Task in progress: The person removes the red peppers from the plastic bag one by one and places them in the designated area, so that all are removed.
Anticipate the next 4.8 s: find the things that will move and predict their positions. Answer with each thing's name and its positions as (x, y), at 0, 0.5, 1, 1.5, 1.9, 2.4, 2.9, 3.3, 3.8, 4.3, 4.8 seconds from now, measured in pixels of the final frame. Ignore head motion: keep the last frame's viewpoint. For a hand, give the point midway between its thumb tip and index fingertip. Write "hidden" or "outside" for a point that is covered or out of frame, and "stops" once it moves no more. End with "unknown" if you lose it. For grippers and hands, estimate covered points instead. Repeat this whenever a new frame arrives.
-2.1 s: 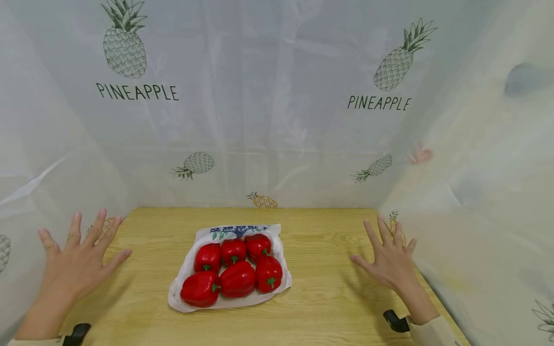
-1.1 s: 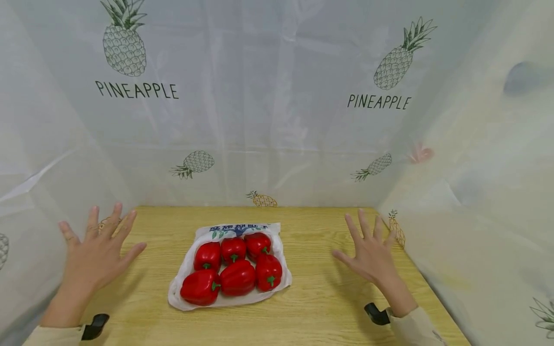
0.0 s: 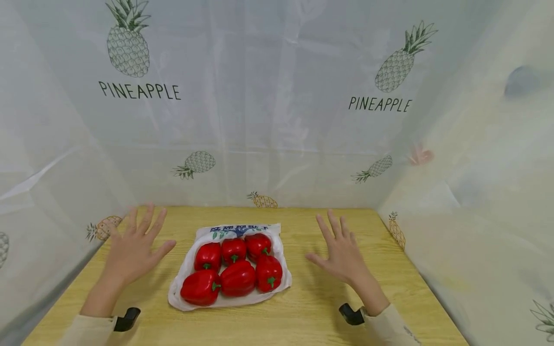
left hand: (166, 228) (175, 232) (179, 236) (185, 243) (188, 249) (190, 258) (190, 264) (189, 268) stops
right hand: (314, 238) (304, 239) (293, 243) (286, 248) (282, 251) (277, 257) (272, 265) (269, 271) (267, 275) stops

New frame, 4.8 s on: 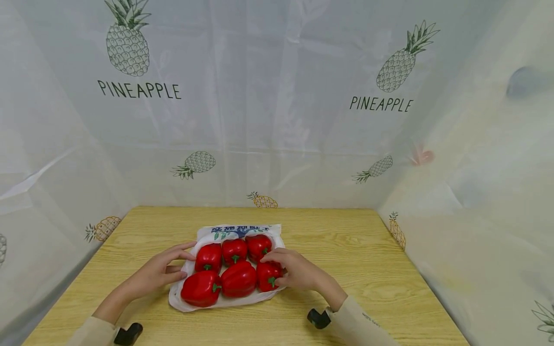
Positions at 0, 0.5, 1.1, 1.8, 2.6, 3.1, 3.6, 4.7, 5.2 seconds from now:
red bell pepper: (269, 276) (269, 276) (270, 275) (279, 261) (309, 228) stops
right hand: (267, 277) (267, 277) (268, 277) (280, 261) (310, 228) (309, 227) (310, 229) (314, 227) (306, 222)

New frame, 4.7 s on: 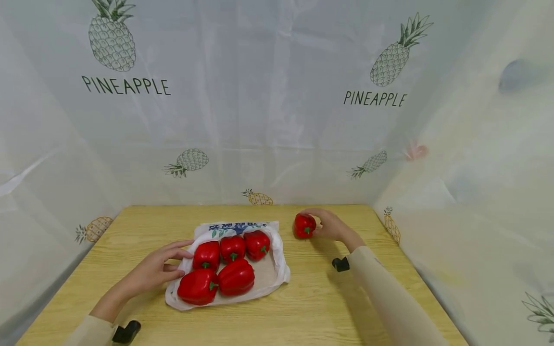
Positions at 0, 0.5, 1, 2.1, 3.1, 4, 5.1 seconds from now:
right hand: (310, 224) (301, 219) (277, 234) (242, 275) (240, 287) (237, 286) (246, 280)

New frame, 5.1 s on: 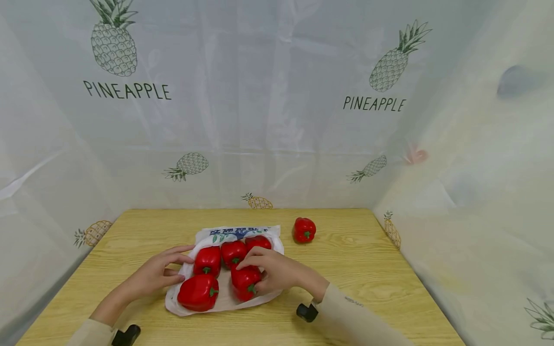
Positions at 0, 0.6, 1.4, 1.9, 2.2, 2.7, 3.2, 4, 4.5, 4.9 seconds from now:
red bell pepper: (246, 282) (277, 249) (326, 222) (334, 224) (333, 226) (331, 229) stops
right hand: (246, 284) (279, 251) (329, 224) (337, 224) (336, 226) (334, 229) (331, 230) (333, 228) (319, 223) (293, 227)

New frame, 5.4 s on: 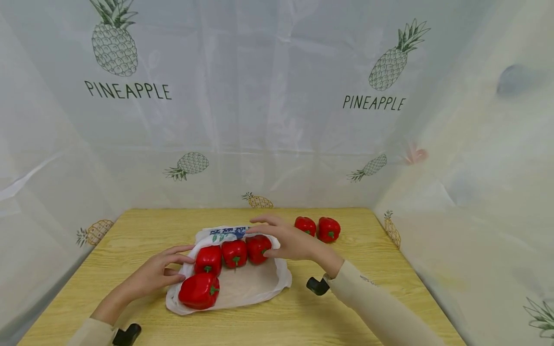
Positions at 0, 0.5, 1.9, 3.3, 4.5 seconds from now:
red bell pepper: (199, 291) (199, 291) (199, 291) (202, 292) (214, 277)
right hand: (255, 247) (234, 264) (200, 297) (203, 297) (216, 283)

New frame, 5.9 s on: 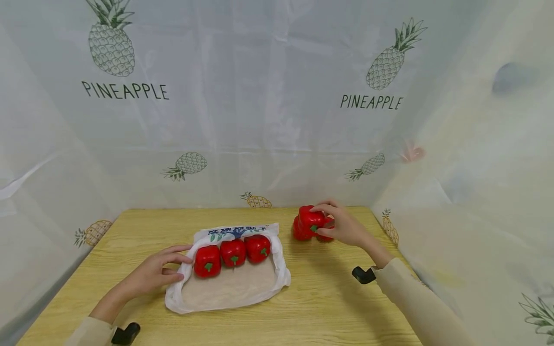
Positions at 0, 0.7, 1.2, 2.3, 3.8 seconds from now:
red bell pepper: (312, 220) (345, 215) (351, 218) (353, 231) (351, 231)
right hand: (316, 224) (351, 218) (359, 222) (360, 232) (340, 221)

